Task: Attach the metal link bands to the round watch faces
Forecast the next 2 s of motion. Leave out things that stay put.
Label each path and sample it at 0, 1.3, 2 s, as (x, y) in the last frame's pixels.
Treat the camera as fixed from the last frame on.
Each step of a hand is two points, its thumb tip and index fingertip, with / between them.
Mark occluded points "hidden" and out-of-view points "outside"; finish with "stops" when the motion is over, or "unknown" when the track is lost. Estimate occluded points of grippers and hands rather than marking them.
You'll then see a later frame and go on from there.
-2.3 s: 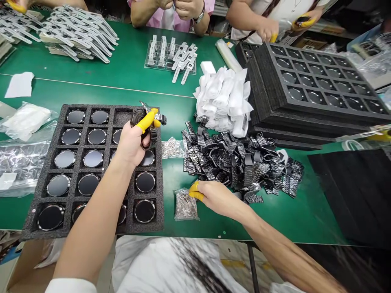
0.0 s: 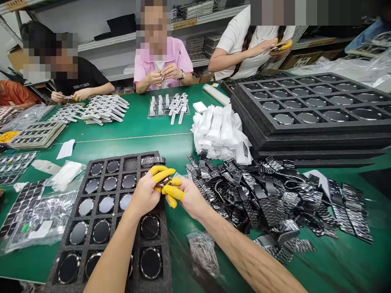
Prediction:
left hand: (155, 187)/(175, 172) (164, 179)/(173, 173) (164, 188)/(168, 166)
right hand: (164, 188)/(165, 194) (171, 179)/(171, 191) (174, 182)/(174, 176)

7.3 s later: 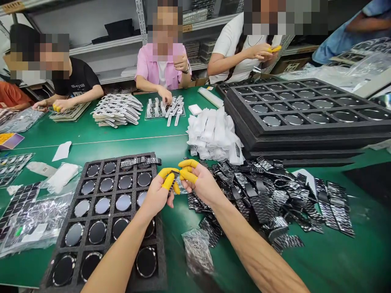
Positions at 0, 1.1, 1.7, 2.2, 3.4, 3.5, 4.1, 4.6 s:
black metal link band: (175, 181) (174, 194) (187, 204) (186, 210) (175, 200) stops
round black watch face: (109, 168) (109, 168) (117, 162) (126, 154) (165, 183) (165, 183) (166, 187) (166, 190)
left hand: (178, 176)/(179, 173) (171, 173)/(184, 192) (112, 171)/(114, 169) (130, 155)/(122, 154) (157, 188)/(175, 176) (158, 187)/(175, 176) (171, 189)/(178, 180) (171, 192)/(178, 178)
right hand: (180, 171)/(181, 166) (186, 186)/(182, 185) (191, 176)/(185, 182) (178, 182)/(176, 189) (169, 187)/(171, 196) (171, 184)/(172, 194) stops

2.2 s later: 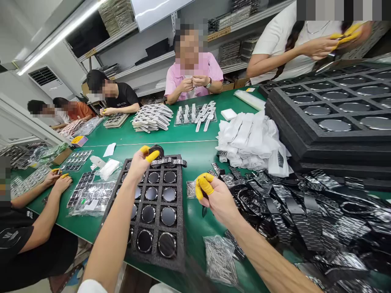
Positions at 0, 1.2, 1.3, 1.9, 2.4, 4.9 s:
black metal link band: (205, 203) (196, 194) (195, 195) (197, 196) (197, 197) (177, 186)
round black watch face: (156, 152) (188, 180) (189, 180) (188, 182) (188, 184) (170, 175)
left hand: (160, 152)/(154, 152) (181, 184)/(198, 174) (182, 183)/(198, 174) (193, 185)/(200, 178) (193, 187)/(201, 176) (179, 171)/(186, 171)
right hand: (199, 177)/(197, 186) (191, 181)/(193, 191) stops

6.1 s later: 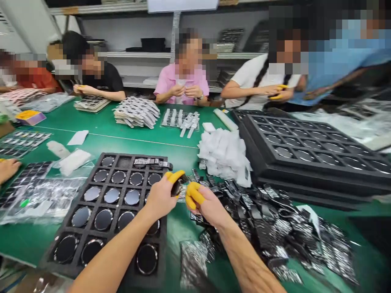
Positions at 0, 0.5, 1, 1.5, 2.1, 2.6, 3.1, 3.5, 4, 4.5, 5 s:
black metal link band: (182, 182) (182, 181) (182, 183) (180, 189) (184, 188) (185, 189) (186, 191) (182, 184) (168, 167) (141, 161) (141, 161)
round black watch face: (177, 186) (176, 184) (176, 185) (168, 179) (180, 182) (182, 183) (183, 184) (173, 180) (157, 168) (133, 160) (131, 160)
left hand: (175, 194)/(184, 173) (173, 187)/(181, 171) (191, 192)/(189, 180) (178, 178)/(179, 169) (168, 186)/(189, 177) (181, 188)/(191, 176) (183, 182)/(187, 180) (178, 176)/(173, 160) (160, 168)/(163, 165) (134, 164)/(135, 154) (143, 143)/(155, 132)
right hand: (191, 188)/(194, 201) (192, 176)/(193, 187) (198, 174)/(190, 182) (204, 175)/(194, 181) (184, 187)/(181, 195) (189, 182)/(184, 192) (189, 184)/(185, 193) (187, 181)/(186, 178) (199, 186)/(196, 173) (206, 187)/(200, 179) (203, 188)/(206, 187)

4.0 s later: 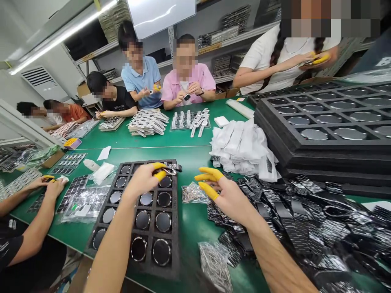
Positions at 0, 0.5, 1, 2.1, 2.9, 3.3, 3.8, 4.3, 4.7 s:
black metal link band: (170, 170) (147, 167) stops
round black watch face: (159, 172) (144, 167) (139, 168) stops
black metal link band: hidden hidden hidden (186, 199) (187, 189) (188, 189) (186, 195) (188, 192) (188, 195)
left hand: (162, 172)/(167, 169) (144, 171)/(145, 162) (133, 153)/(146, 142) (196, 185)/(196, 197) (192, 184)/(195, 187) (190, 187)/(194, 184) (193, 183)/(196, 186) (191, 181)/(195, 184) (194, 184)/(193, 188)
right hand: (199, 184)/(196, 172) (208, 185)/(202, 177) (215, 187)/(220, 185) (215, 222)/(214, 219) unknown

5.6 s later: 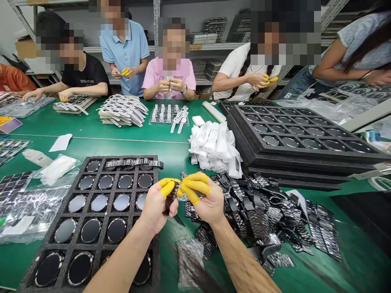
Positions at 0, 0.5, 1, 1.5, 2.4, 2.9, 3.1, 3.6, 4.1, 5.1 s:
black metal link band: (171, 197) (174, 199) (202, 205) (206, 207) (183, 212) (173, 202) (172, 201) (174, 208) (175, 209) (153, 188)
round black watch face: (93, 165) (93, 165) (93, 165) (103, 162) (128, 154) (167, 188) (165, 189) (164, 188) (166, 193) (146, 176)
left hand: (180, 181)/(177, 186) (175, 188)/(177, 190) (166, 202)/(170, 184) unknown
right hand: (185, 185)/(181, 188) (183, 191)/(173, 181) (213, 193)/(197, 189) (215, 178)/(206, 182) (181, 186)/(175, 195) (169, 198)/(168, 206) (168, 198)/(167, 207) (173, 187)/(171, 198) (172, 189)/(173, 200) (190, 229)/(189, 230)

